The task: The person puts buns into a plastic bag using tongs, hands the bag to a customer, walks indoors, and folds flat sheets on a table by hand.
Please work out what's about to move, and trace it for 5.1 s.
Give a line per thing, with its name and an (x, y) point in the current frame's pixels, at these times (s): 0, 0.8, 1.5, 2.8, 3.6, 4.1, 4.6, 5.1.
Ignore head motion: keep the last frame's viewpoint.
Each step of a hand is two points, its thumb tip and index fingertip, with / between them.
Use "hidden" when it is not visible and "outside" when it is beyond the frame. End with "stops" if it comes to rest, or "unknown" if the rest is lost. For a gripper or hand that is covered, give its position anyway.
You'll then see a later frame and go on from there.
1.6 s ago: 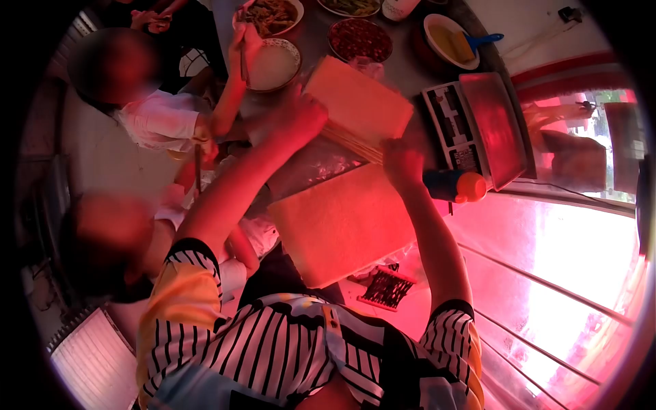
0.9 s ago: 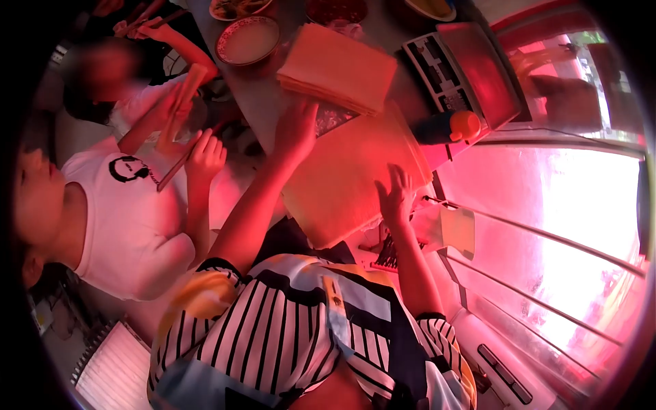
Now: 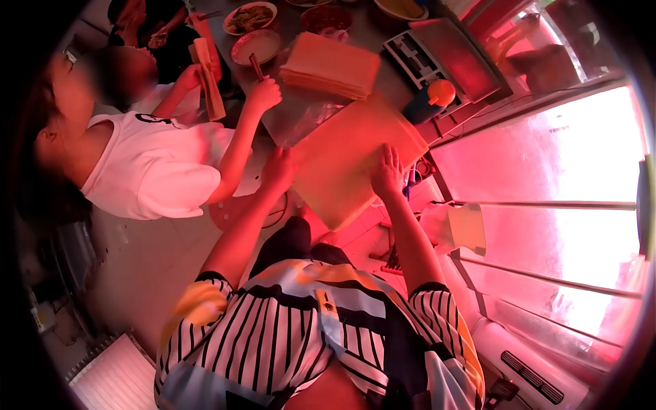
thin yellow pancake sheet: (351, 159) (351, 159) (365, 164) (350, 168) (352, 169) (351, 164) (349, 115) (319, 59)
left hand: (295, 166)/(288, 151) (265, 165)/(264, 163) (315, 164)/(324, 151) (303, 163)/(300, 158) (343, 211)/(358, 196) (333, 203)/(347, 195) (295, 83)/(302, 70) (276, 70)/(277, 64)
right hand: (371, 169)/(382, 147) (421, 89)/(434, 69) (320, 201)/(344, 165) (379, 164)/(380, 163) (355, 219)/(357, 211) (356, 213)/(353, 208) (403, 106)/(404, 102) (346, 82)/(340, 75)

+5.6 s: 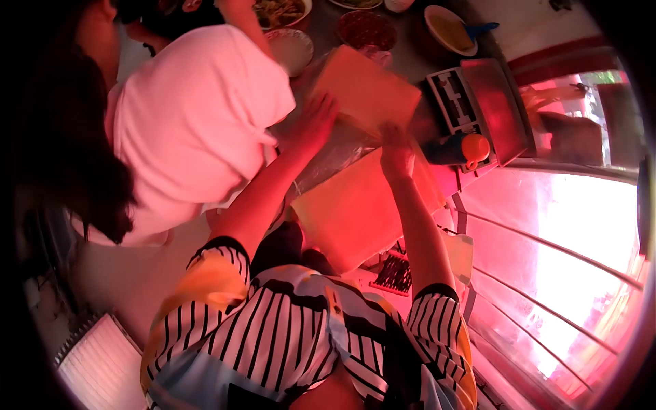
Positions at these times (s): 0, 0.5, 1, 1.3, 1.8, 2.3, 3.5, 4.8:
thin yellow pancake sheet: (354, 210) (354, 210) (364, 214) (369, 212) (416, 215) (382, 207) (379, 203) (371, 92)
left hand: (331, 116)/(335, 102) (297, 210)/(297, 201) (313, 217)/(310, 214) (335, 211)/(337, 214) (351, 216)/(357, 191) (341, 210)/(343, 186) (365, 241)/(383, 235) (345, 115)/(351, 101)
right hand: (385, 141)/(384, 130) (331, 234)/(336, 224) (319, 244)/(329, 225) (344, 233)/(346, 227) (408, 246)/(403, 238) (395, 206)/(396, 204) (391, 251)/(390, 244) (394, 137)/(391, 126)

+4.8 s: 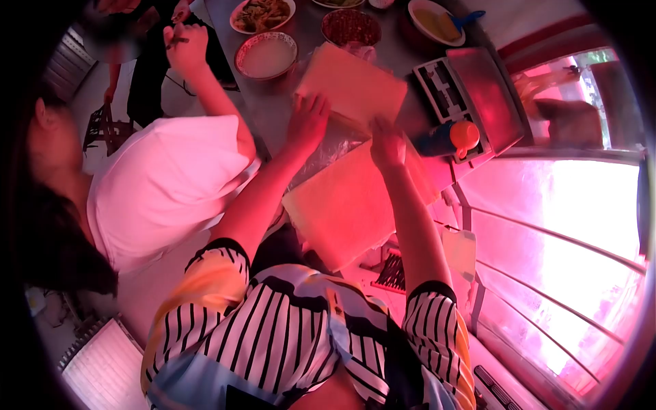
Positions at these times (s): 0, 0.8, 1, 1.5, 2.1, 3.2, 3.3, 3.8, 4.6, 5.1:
thin yellow pancake sheet: (348, 205) (365, 201) (371, 205) (444, 203) (360, 214) (361, 206) (360, 204) (385, 196) (352, 90) (352, 90)
thin yellow pancake sheet: hidden hidden hidden hidden hidden hidden hidden (343, 224) (343, 224) (359, 210)
left hand: (322, 116)/(328, 101) (289, 202)/(291, 191) (313, 206)/(310, 197) (330, 227)/(339, 210) (312, 219)/(308, 213) (350, 247)/(364, 242) (349, 247)/(364, 242) (332, 150)/(339, 140) (295, 152)/(303, 137) (286, 207)/(288, 199)
right hand: (378, 135)/(374, 124) (324, 248)/(332, 227) (318, 253)/(332, 234) (468, 216)/(463, 206) (377, 219)/(377, 215) (371, 256)/(369, 246) (371, 255)/(369, 246) (455, 201)/(451, 189) (366, 170)/(368, 162) (315, 236)/(323, 225)

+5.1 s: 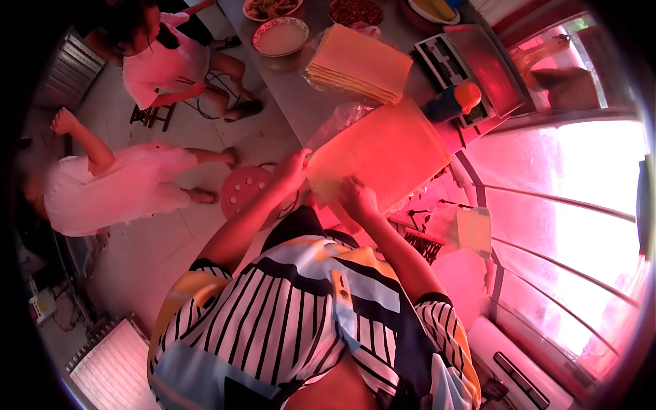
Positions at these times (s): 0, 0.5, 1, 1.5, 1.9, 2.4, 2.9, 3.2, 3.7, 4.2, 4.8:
thin yellow pancake sheet: (379, 159) (387, 162) (440, 154) (373, 174) (372, 170) (372, 166) (384, 151) (397, 109) (363, 62) stops
thin yellow pancake sheet: hidden hidden hidden hidden hidden hidden hidden (363, 175) (363, 175) (377, 157) (385, 156)
left hand: (308, 166)/(309, 158) (335, 154)/(337, 162) (335, 187)/(345, 166) (329, 179)/(327, 164) (360, 186)/(375, 170) (367, 207)/(382, 199) (351, 189)/(361, 179) (337, 71)/(349, 62) (314, 70)/(322, 62) (304, 161)/(307, 156) (338, 154)/(338, 156)
right hand: (337, 194)/(344, 184) (340, 198)/(347, 191) (450, 165)/(445, 161) (387, 169)/(388, 167) (387, 151)/(387, 149) (374, 217)/(376, 208) (415, 198)/(408, 191) (461, 99)/(457, 95) (387, 99)/(384, 89) (353, 188)/(352, 183) (338, 194)/(350, 177)

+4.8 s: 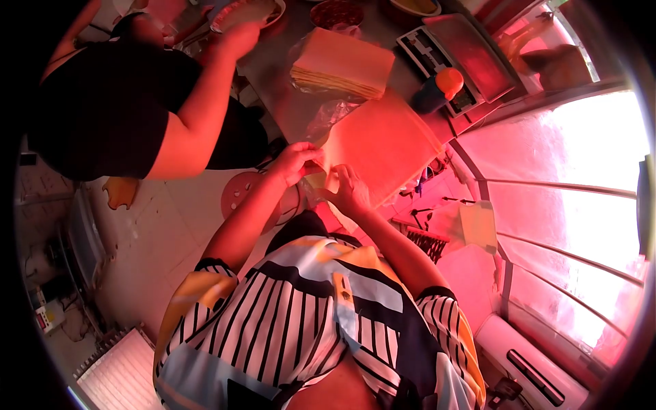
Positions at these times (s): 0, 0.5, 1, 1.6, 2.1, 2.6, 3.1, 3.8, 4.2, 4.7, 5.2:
thin yellow pancake sheet: (374, 152) (370, 158) (417, 137) (348, 164) (351, 165) (347, 160) (352, 161) (349, 60) stops
left hand: (319, 149)/(320, 151) (319, 160)/(311, 144) (330, 176)/(335, 153) (315, 177)/(322, 166) (311, 172)/(306, 143) (350, 204)/(364, 197) (343, 194)/(350, 185) (305, 69)/(311, 60) (318, 85)/(325, 63) (417, 291)/(418, 288) (422, 269)/(420, 263)
right hand: (322, 188)/(334, 172) (349, 170)/(349, 169) (427, 142)/(417, 129) (373, 194)/(376, 189) (370, 148)/(372, 146) (360, 183)/(367, 175) (388, 200)/(384, 189) (387, 92)/(381, 84) (375, 113)/(376, 94) (406, 309)/(410, 313) (456, 347)/(451, 349)

